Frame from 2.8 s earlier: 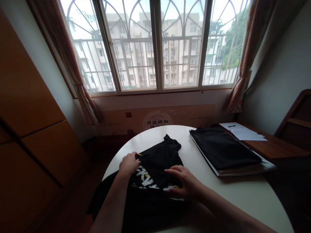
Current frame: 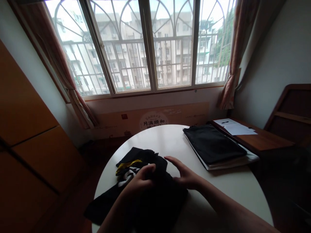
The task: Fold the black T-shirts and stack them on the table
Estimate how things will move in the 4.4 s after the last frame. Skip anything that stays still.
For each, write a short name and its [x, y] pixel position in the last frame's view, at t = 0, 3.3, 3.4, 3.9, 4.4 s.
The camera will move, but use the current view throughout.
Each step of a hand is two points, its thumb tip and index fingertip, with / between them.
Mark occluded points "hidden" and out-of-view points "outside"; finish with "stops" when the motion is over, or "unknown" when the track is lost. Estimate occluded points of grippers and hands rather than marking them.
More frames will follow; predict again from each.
black printed T-shirt: [143, 189] [165, 178] [167, 177] [167, 172] [165, 169]
left hand: [155, 183]/[157, 167] [118, 109]/[118, 111] [129, 120]/[129, 123] [140, 131]/[140, 131] [140, 131]/[136, 128]
right hand: [175, 179]/[165, 158] [206, 105]/[206, 109] [196, 117]/[199, 121] [184, 127]/[183, 126] [179, 127]/[178, 121]

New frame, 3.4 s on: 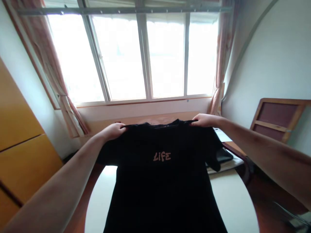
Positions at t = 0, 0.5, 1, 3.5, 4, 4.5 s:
black printed T-shirt: [163, 186] [162, 181] [160, 178] [159, 190] [159, 184] [159, 184]
left hand: [128, 128]/[128, 131] [137, 138]/[137, 139] [137, 139]/[132, 136] unknown
right hand: [190, 126]/[192, 129] [179, 135]/[178, 134] [174, 134]/[173, 129] outside unknown

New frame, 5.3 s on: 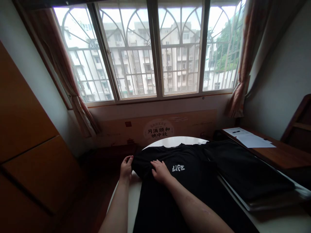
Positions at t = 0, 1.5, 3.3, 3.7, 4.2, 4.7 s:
black printed T-shirt: [182, 194] [186, 199] [187, 202] [185, 199] [185, 198] [184, 194]
left hand: [134, 155]/[133, 157] [135, 166]/[136, 162] [131, 164]/[129, 160] [132, 159]/[133, 154] stops
right hand: [153, 171]/[150, 162] [151, 174]/[151, 165] [217, 160]/[213, 155] [206, 168]/[205, 167] [204, 162]/[200, 155] [197, 157]/[195, 155]

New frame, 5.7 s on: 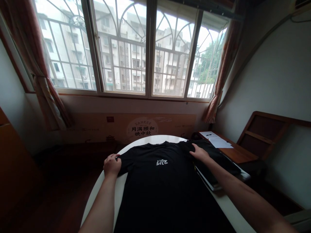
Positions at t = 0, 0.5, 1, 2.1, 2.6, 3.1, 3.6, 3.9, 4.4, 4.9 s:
left hand: [118, 159]/[120, 156] [118, 159]/[120, 156] [118, 160]/[120, 157] [119, 160]/[121, 157] [117, 160]/[114, 157] [115, 163]/[112, 163] [118, 155]/[118, 154] [134, 151]/[131, 142] [134, 175]/[135, 159] [127, 169]/[135, 160]
right hand: [190, 151]/[192, 144] [195, 147]/[196, 144] [190, 141]/[193, 140] [194, 137]/[193, 135] [188, 143]/[186, 137] [151, 140]/[149, 138] [145, 147]/[140, 146] [147, 147]/[138, 146] [150, 148]/[143, 149] [145, 149]/[141, 150]

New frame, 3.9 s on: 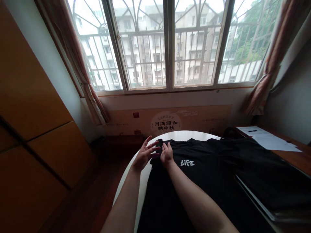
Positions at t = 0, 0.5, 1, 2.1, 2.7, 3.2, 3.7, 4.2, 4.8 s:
left hand: [154, 147]/[151, 137] [156, 171]/[157, 155] [149, 163]/[157, 155] [158, 166]/[157, 158] [154, 162]/[154, 160] [155, 165]/[154, 164] [157, 160]/[161, 154] [166, 163]/[164, 154] [199, 154]/[196, 147]
right hand: [168, 143]/[160, 141] [172, 144]/[165, 145] [166, 144]/[163, 145] [159, 149]/[158, 147] [153, 148]/[153, 146] [155, 147]/[155, 142] [170, 138]/[168, 131] [240, 144]/[240, 139] [231, 147]/[235, 146]

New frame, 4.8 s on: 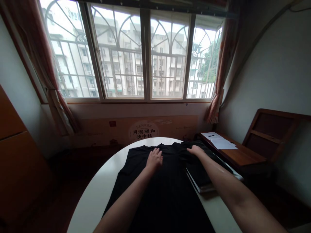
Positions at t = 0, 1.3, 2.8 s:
left hand: [162, 156]/[162, 151] [166, 145]/[165, 144] [131, 150]/[125, 151]
right hand: [188, 149]/[191, 149] [177, 146]/[175, 145] [172, 176]/[170, 162]

